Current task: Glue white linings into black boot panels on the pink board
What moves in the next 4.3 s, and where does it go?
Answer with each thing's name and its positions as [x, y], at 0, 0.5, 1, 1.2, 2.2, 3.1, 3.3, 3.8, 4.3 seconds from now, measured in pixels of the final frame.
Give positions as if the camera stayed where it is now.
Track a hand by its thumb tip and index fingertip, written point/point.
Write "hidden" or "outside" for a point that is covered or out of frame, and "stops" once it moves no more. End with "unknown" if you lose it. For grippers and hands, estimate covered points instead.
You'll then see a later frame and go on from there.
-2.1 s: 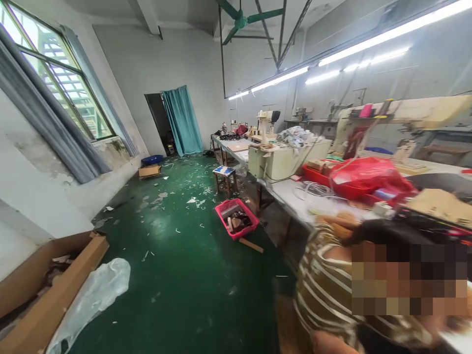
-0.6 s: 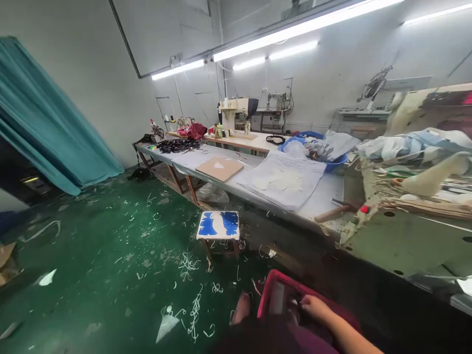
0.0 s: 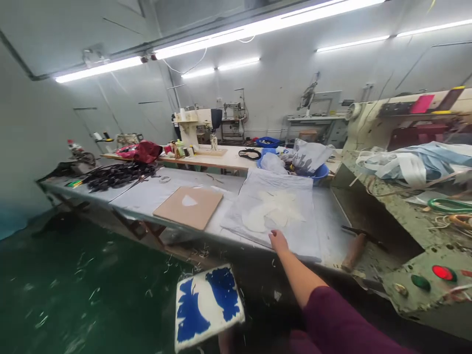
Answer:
stack of white lining pieces: [273, 210] [273, 210] [285, 221] [280, 219] [268, 216] hidden hidden [234, 229] [240, 226]
single white lining piece: hidden hidden hidden hidden hidden [248, 195] [248, 195] [248, 195] [256, 180]
right hand: [266, 233]/[269, 232] [273, 211]/[275, 214] [291, 204]/[295, 207] [292, 204]/[297, 206] [275, 194]/[274, 197] [277, 207]/[275, 200] [265, 196]/[265, 197] [250, 195]/[249, 197] [257, 177]/[262, 178]

